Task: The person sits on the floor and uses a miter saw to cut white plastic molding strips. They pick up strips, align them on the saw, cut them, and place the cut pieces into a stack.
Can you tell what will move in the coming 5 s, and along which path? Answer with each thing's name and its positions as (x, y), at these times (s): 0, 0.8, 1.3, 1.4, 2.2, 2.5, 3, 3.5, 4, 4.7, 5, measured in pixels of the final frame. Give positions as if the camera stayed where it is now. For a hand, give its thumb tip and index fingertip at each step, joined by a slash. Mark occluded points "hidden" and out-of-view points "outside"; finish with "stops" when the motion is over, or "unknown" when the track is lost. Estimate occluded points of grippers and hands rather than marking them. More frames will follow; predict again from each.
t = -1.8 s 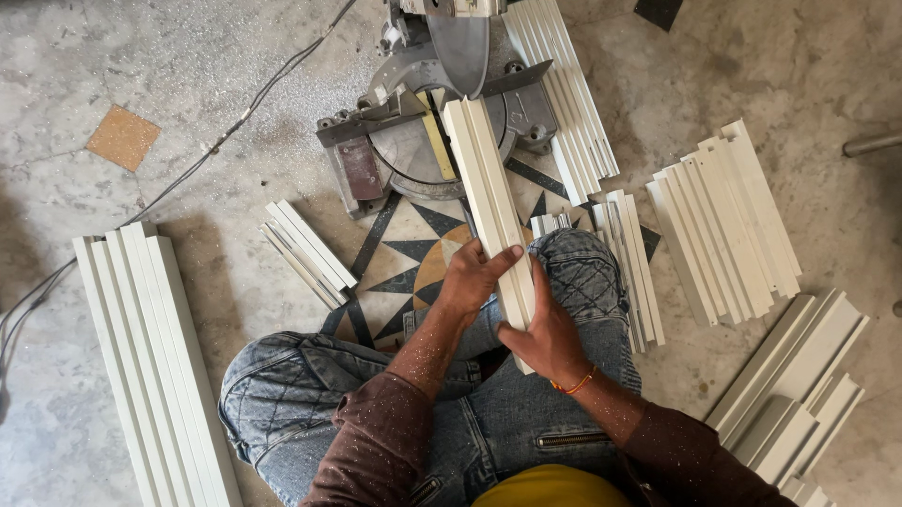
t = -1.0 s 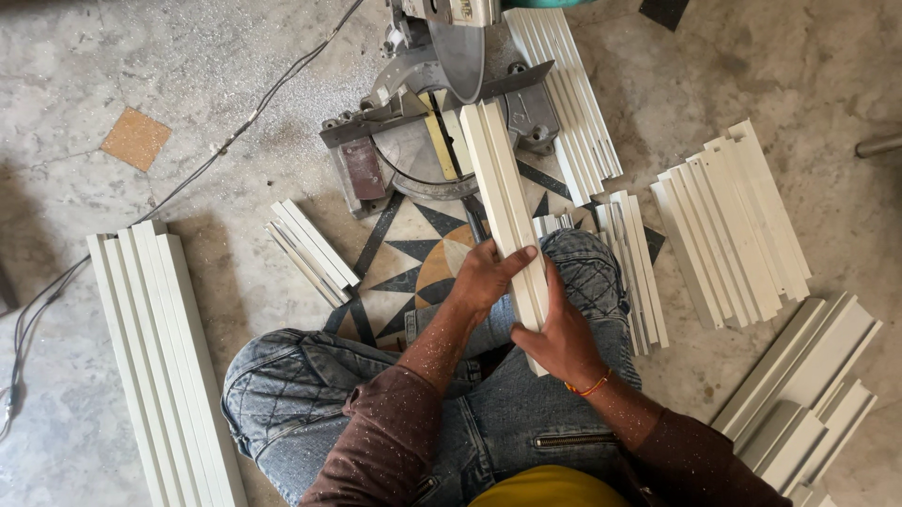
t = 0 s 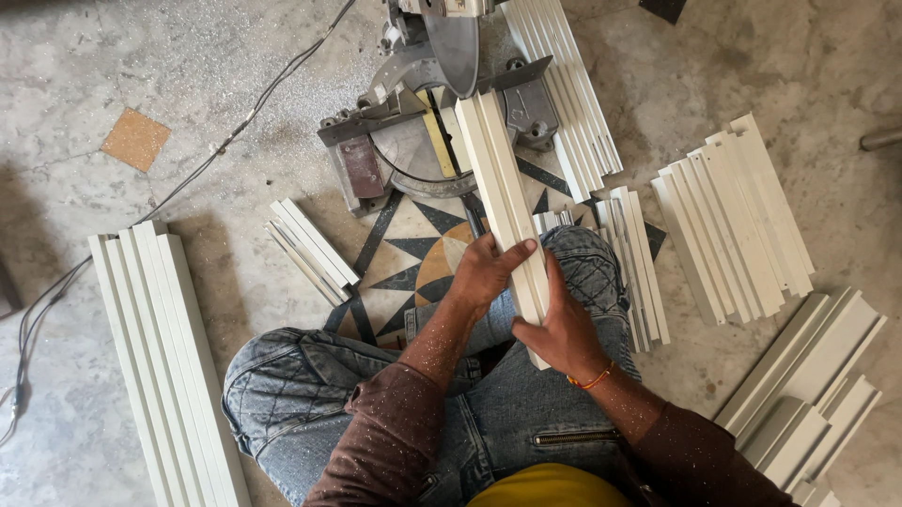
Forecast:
bunch of white grooved molding strips: (510, 224) (509, 225) (508, 226) (508, 225) (512, 219) (510, 222) (512, 221) (506, 231) (492, 230) (490, 215) (491, 213)
left hand: (532, 243)/(521, 244) (531, 242)/(520, 242) (529, 243)/(516, 243) (528, 243)/(516, 242) (533, 238)/(521, 242) (531, 238)/(522, 240) (532, 236)/(521, 238) (522, 240)/(516, 242) (508, 237)/(500, 233) (507, 226)/(499, 226) (508, 223)/(502, 223)
right hand: (517, 322)/(553, 247) (517, 322)/(550, 247) (516, 322)/(549, 246) (515, 323)/(548, 247) (519, 318)/(551, 242) (518, 319)/(549, 241) (519, 316)/(550, 239) (506, 321)/(540, 244) (511, 303)/(518, 242) (513, 290)/(518, 231) (515, 288)/(521, 230)

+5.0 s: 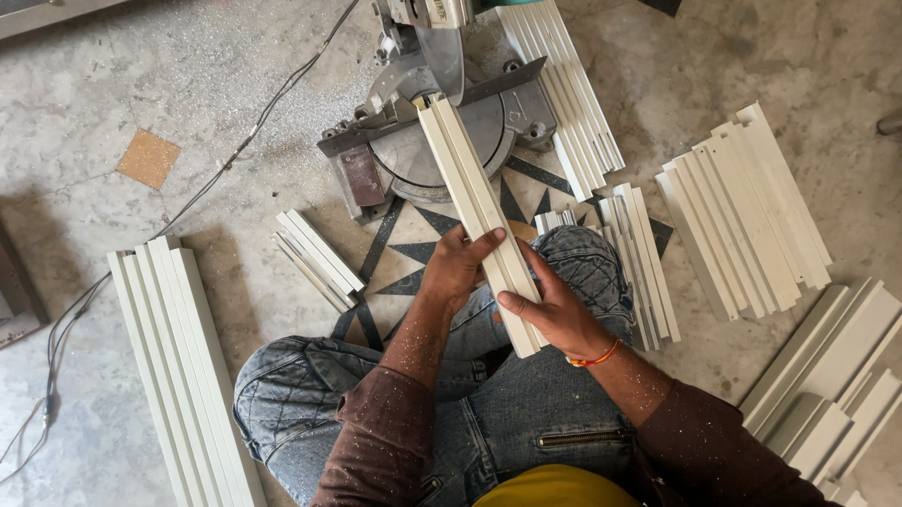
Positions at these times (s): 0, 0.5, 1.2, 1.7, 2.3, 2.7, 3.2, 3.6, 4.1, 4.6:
bunch of white grooved molding strips: (481, 221) (479, 220) (491, 230) (496, 220) (499, 215) (499, 212) (486, 243) (484, 249) (483, 254) (480, 258)
left hand: (498, 230)/(495, 231) (499, 228)/(493, 227) (507, 232)/(504, 234) (514, 226)/(510, 226) (517, 219)/(510, 220) (517, 217)/(509, 219) (503, 258)/(505, 257) (498, 265)/(500, 259) (497, 270)/(502, 265) (495, 275)/(501, 262)
right hand: (503, 294)/(511, 237) (504, 294)/(510, 235) (513, 294)/(518, 241) (518, 286)/(524, 231) (521, 282)/(525, 226) (522, 280)/(527, 225) outside outside/(577, 493) outside/(571, 487) (653, 493)/(598, 428)

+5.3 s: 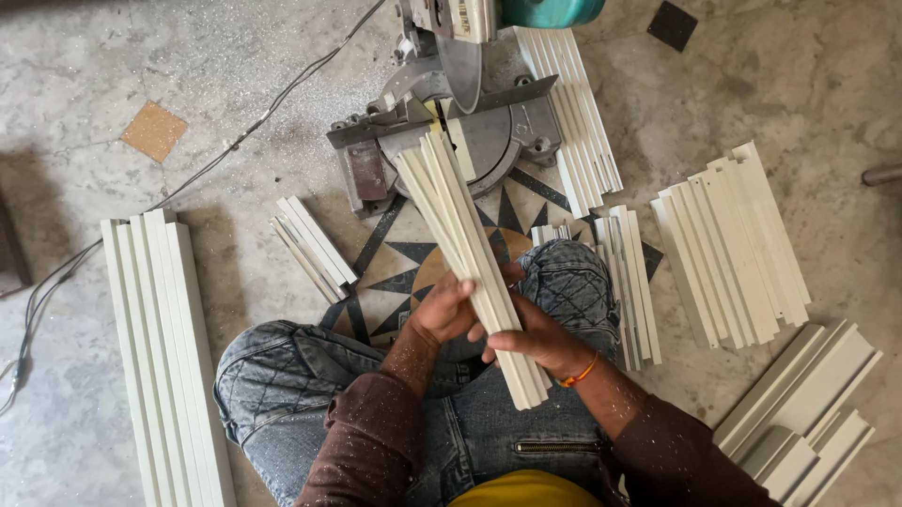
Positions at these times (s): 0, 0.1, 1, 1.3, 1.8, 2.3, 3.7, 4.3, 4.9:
bunch of white grooved molding strips: (474, 270) (482, 267) (490, 255) (491, 246) (491, 240) stops
left hand: (474, 274)/(497, 259) (482, 255)/(474, 240) (505, 250)/(500, 249) (508, 256)/(503, 257) (509, 251)/(503, 253) stops
right hand: (495, 338)/(477, 296) (487, 341)/(507, 284) (487, 340)/(520, 269) (486, 331)/(522, 259) (487, 327)/(521, 255) stops

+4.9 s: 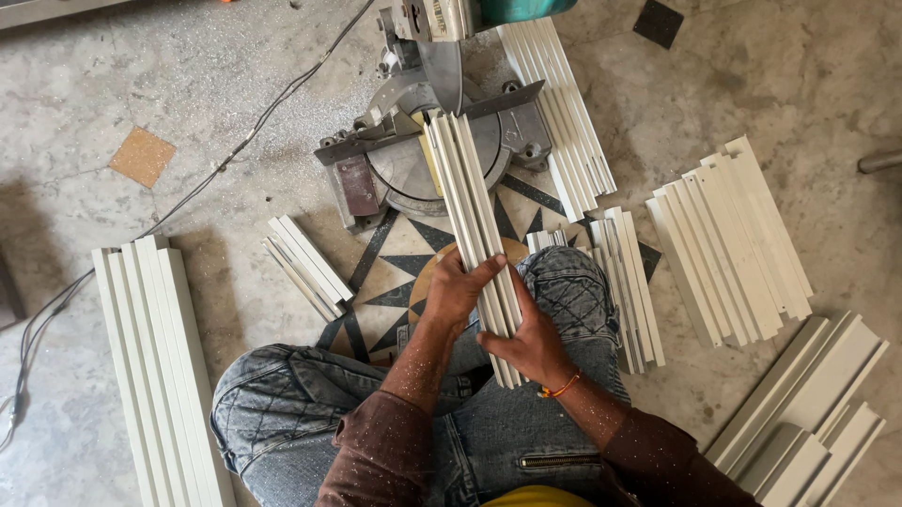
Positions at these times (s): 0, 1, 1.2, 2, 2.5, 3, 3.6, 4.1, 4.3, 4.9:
bunch of white grooved molding strips: (479, 248) (476, 248) (480, 247) (497, 252) (499, 250) (494, 249) (499, 245) stops
left hand: (502, 259)/(493, 258) (499, 259)/(491, 260) (503, 258)/(493, 260) (518, 261)/(510, 265) (519, 259)/(511, 263) (515, 257)/(507, 260) (520, 250)/(515, 253) stops
right hand: (481, 338)/(510, 262) (480, 339)/(509, 259) (484, 337)/(512, 262) (496, 340)/(527, 265) (498, 337)/(528, 264) (495, 339)/(526, 262) (499, 330)/(526, 258) stops

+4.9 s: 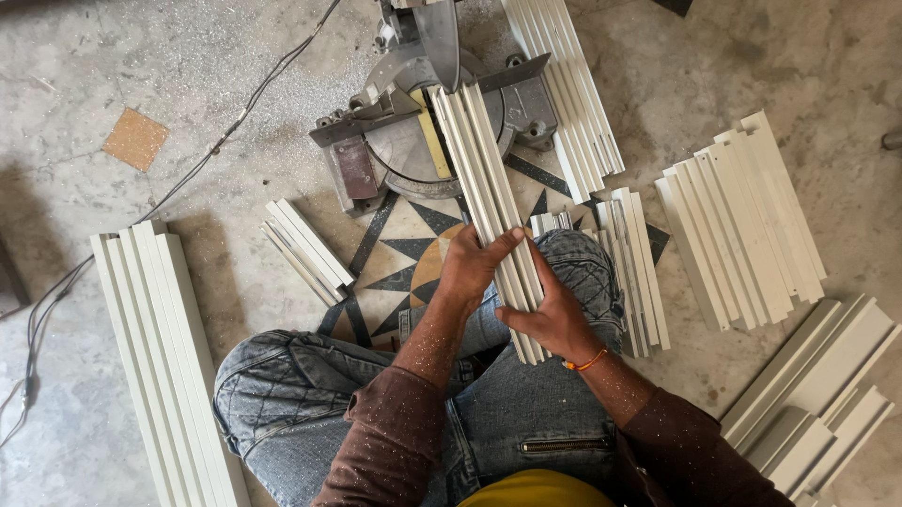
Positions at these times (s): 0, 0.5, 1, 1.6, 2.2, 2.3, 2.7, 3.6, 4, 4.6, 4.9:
bunch of white grooved molding strips: (496, 221) (500, 224) (445, 286) (495, 328) (505, 259) (505, 255) (504, 229) (502, 217) (502, 213) (502, 209) (496, 224)
left hand: (517, 232)/(509, 234) (520, 233)/(513, 234) (464, 277)/(452, 270) (487, 301)/(503, 295) (523, 264)/(516, 264) (525, 258)/(517, 258) (529, 252)/(525, 247) (528, 241)/(521, 236) (525, 234)/(516, 234) (526, 230)/(519, 233) (520, 237)/(514, 236)
right hand: (499, 314)/(527, 236) (499, 314)/(530, 236) (475, 371)/(478, 279) (542, 375)/(512, 317) (527, 323)/(531, 263) (525, 321)/(528, 261) (520, 297)/(528, 243) (521, 284)/(528, 232) (518, 280)/(526, 228) (522, 275)/(526, 223) (516, 281)/(521, 233)

